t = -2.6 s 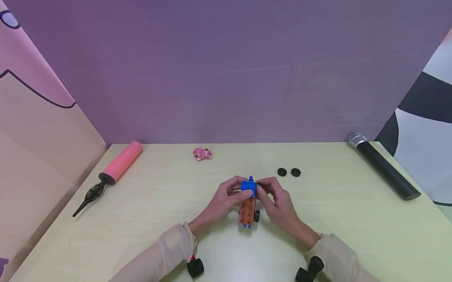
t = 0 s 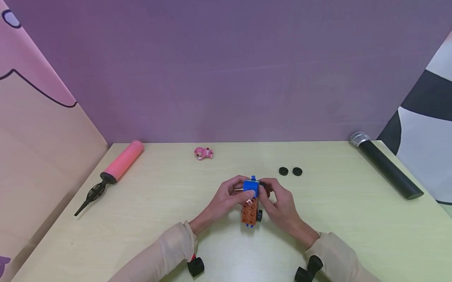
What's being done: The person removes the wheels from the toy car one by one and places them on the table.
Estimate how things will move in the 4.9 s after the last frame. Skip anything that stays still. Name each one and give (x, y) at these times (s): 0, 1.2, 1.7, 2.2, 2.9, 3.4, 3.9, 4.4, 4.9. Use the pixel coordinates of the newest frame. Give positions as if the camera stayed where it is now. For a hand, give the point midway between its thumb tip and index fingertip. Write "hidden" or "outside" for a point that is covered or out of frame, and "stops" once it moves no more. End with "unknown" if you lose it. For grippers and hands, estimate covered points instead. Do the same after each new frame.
blue and orange toy car: (250, 202) (248, 203) (249, 199) (246, 198) stops
black toy wheel: (263, 186) (268, 191) (268, 181) (267, 183) (271, 186) (284, 183) (298, 177) (308, 173) (312, 171)
black toy wheel: (259, 215) (255, 218) (258, 211) (257, 210) (255, 208) stops
right hand: (265, 184) (268, 187) (270, 179) (270, 179) (275, 184) (287, 180) (301, 176) (311, 172) (314, 169)

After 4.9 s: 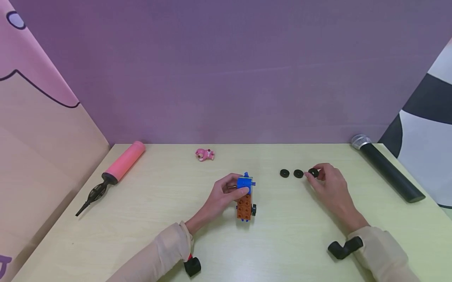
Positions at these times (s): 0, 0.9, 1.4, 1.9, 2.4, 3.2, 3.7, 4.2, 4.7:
black toy wheel: (254, 210) (254, 211) (255, 212) (256, 212) (256, 213) (256, 211) (258, 210) (257, 207) (260, 203)
right hand: (315, 171) (317, 169) (316, 170) (316, 171) (316, 170) (315, 171) (281, 192) (264, 202) (267, 200)

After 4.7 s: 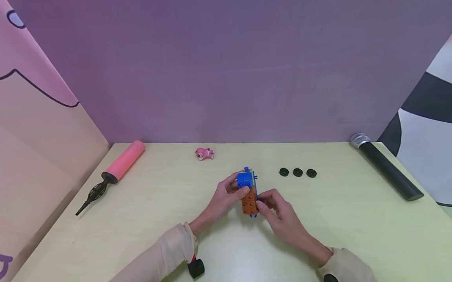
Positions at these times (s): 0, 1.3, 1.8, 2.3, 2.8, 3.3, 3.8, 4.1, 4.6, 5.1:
blue and orange toy car: (248, 193) (249, 186) (251, 188) (250, 186) (251, 188) (252, 188) (251, 186) (252, 185) (249, 184) (247, 183)
black toy wheel: (259, 201) (260, 197) (264, 198) (263, 196) (265, 198) (266, 199) (263, 196) (267, 200) (267, 196) (270, 196)
left hand: (256, 177) (260, 186) (262, 188) (261, 185) (262, 187) (263, 187) (261, 185) (261, 185) (260, 184) (258, 183)

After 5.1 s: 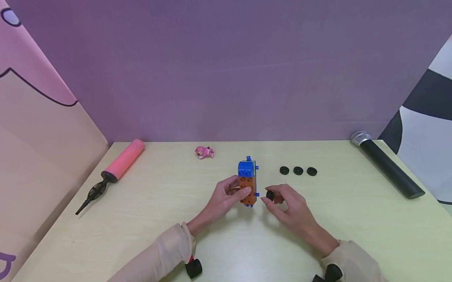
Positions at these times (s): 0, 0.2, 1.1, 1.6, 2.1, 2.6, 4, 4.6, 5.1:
black toy wheel: (270, 195) (272, 194) (289, 187) (302, 181) (316, 177) (323, 173) (327, 171) stops
right hand: (273, 194) (275, 192) (291, 185) (304, 179) (317, 177) (324, 172) (329, 169) stops

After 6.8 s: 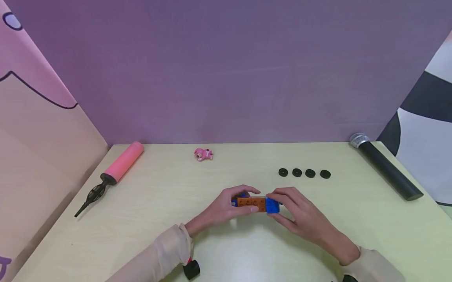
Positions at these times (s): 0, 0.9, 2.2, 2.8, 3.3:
blue and orange toy car: (257, 204) (260, 199) (248, 189) stops
left hand: (265, 198) (253, 197) (242, 187) stops
right hand: (275, 203) (279, 199) (267, 187) stops

